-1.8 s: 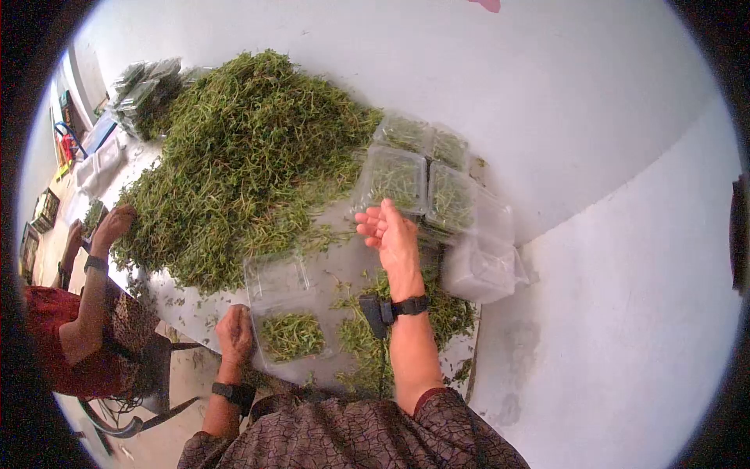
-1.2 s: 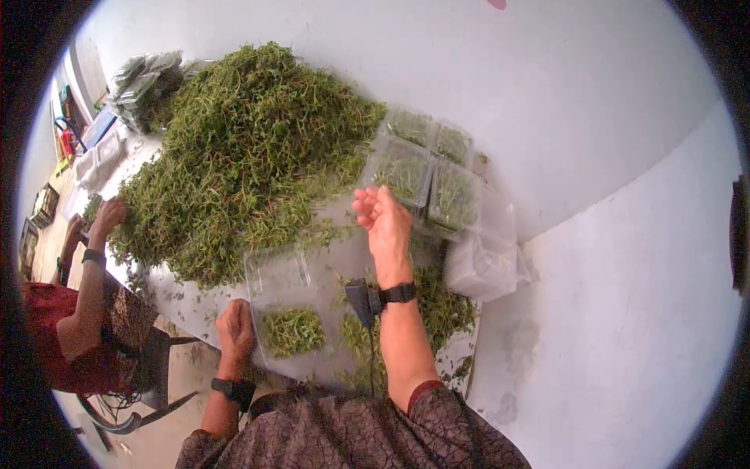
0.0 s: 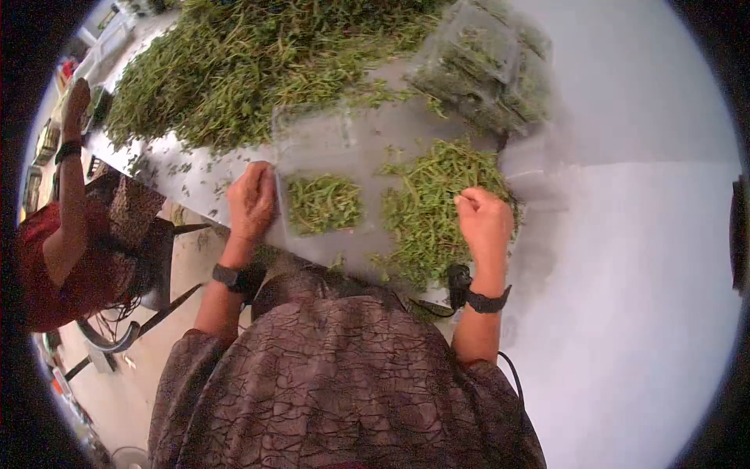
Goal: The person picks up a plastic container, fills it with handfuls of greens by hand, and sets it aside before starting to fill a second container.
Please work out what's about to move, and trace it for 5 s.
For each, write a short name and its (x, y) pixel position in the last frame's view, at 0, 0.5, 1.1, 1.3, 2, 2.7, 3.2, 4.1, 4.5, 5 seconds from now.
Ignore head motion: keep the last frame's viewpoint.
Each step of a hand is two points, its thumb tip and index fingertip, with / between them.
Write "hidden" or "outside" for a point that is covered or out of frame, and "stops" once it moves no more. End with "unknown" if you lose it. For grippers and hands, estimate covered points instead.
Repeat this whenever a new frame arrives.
left hand: (267, 172)/(268, 172) (269, 172)/(269, 171) (268, 170)/(268, 169) (268, 171)/(268, 168) (269, 171)/(268, 171) (270, 173)/(271, 172) (269, 172)/(270, 169) (254, 170)/(259, 163) (250, 170)/(255, 163) (254, 181)/(250, 170)
right hand: (457, 199)/(462, 199) (459, 199)/(465, 205) (477, 206)/(479, 207) (489, 209)/(491, 207) (444, 199)/(447, 199) (426, 216)/(428, 214) (453, 260)/(453, 259) (391, 346)/(394, 348) (390, 335)/(391, 336) (378, 337)/(381, 332)

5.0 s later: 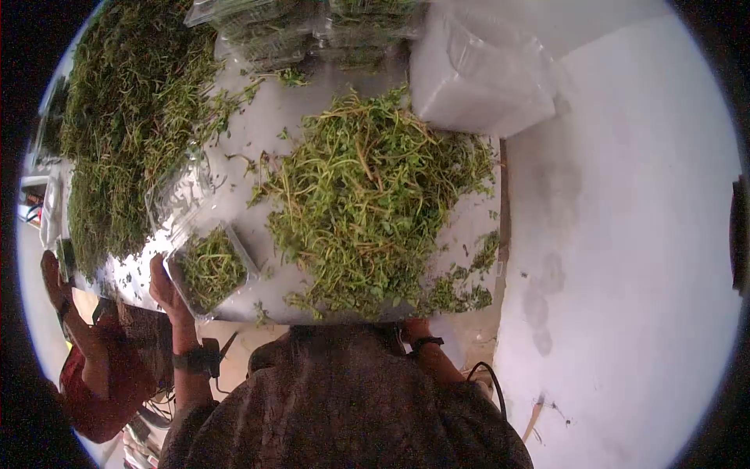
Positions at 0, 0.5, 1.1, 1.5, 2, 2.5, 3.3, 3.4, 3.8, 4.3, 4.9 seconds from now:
left hand: (170, 266)/(165, 256) (168, 269)/(161, 261) (166, 280)/(157, 270) (167, 279)/(157, 268) (168, 276)/(158, 266) (167, 276)/(158, 268) (167, 261)/(163, 257) (165, 264)/(162, 258) (148, 305)/(150, 289) (174, 304)/(167, 291) (201, 330)/(193, 329)
right hand: (404, 332)/(407, 325) (413, 340)/(415, 332) (420, 339)/(421, 330) (416, 337)/(419, 327) (420, 336)/(422, 325) (444, 324)/(448, 311) (464, 283)/(468, 265) (464, 276)/(468, 257) (484, 239)/(483, 227) (533, 241)/(525, 236) (475, 288)/(467, 281)

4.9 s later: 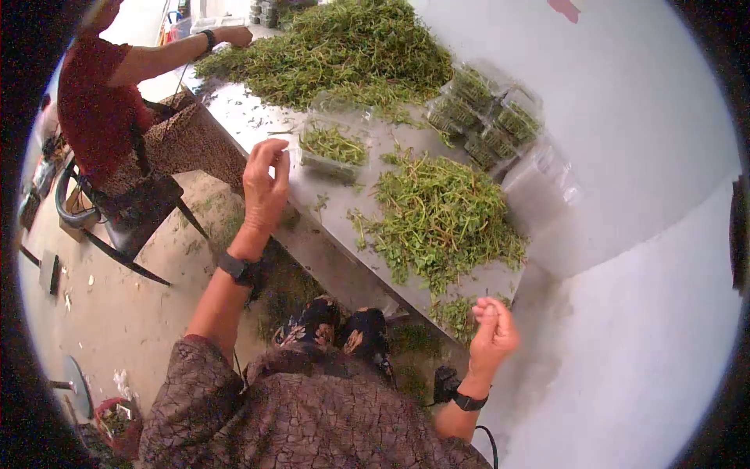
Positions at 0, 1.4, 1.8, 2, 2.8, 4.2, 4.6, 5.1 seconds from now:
left hand: (282, 154)/(285, 143) (321, 209)/(322, 202) (321, 216)/(327, 202) (308, 224)/(313, 210) (334, 231)/(342, 213) (341, 212)/(343, 208) stops

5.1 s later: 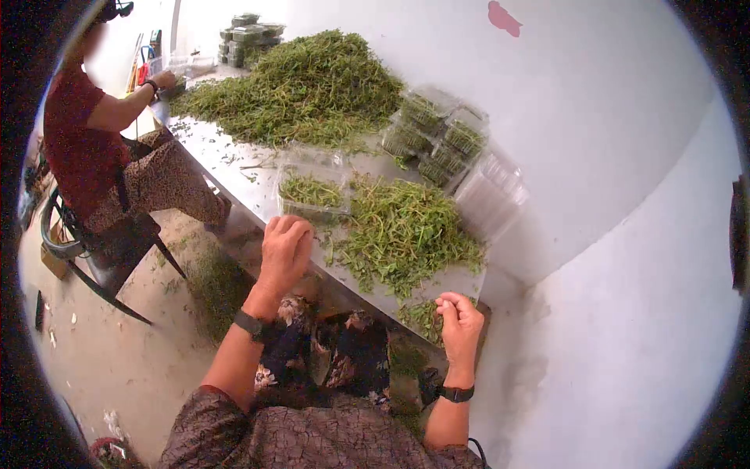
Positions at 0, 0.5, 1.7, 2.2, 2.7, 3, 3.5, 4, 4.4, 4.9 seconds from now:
thin curved green sprig: hidden hidden (443, 200) (447, 203) (365, 169) hidden hidden hidden hidden hidden
left hand: (306, 234)/(307, 230) (289, 222)/(292, 210) (281, 204)/(284, 187) (293, 218)/(295, 209) (294, 224)/(298, 216) (286, 228)/(288, 210) (323, 235)/(323, 212) (295, 218)/(298, 205) (270, 241)/(273, 227) (279, 256)/(282, 246)
right hand: (446, 301)/(443, 296) (447, 232)/(451, 226) (448, 196)/(446, 197) (462, 194)/(460, 193) (388, 166)/(383, 166) (364, 196)/(364, 194) (415, 255)/(417, 250) (444, 270)/(445, 266) (449, 233)/(452, 232) (437, 223)/(441, 227)

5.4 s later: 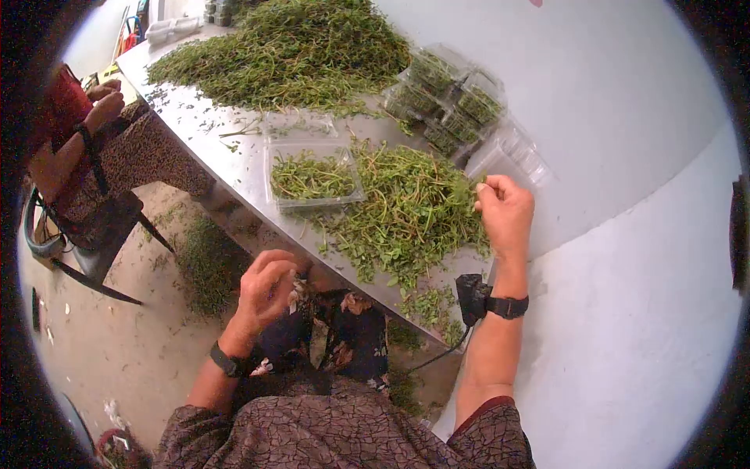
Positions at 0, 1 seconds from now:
left hand: (287, 272)/(290, 267) (306, 294)/(309, 286)
right hand: (479, 187)/(479, 187) (386, 158)/(384, 157)

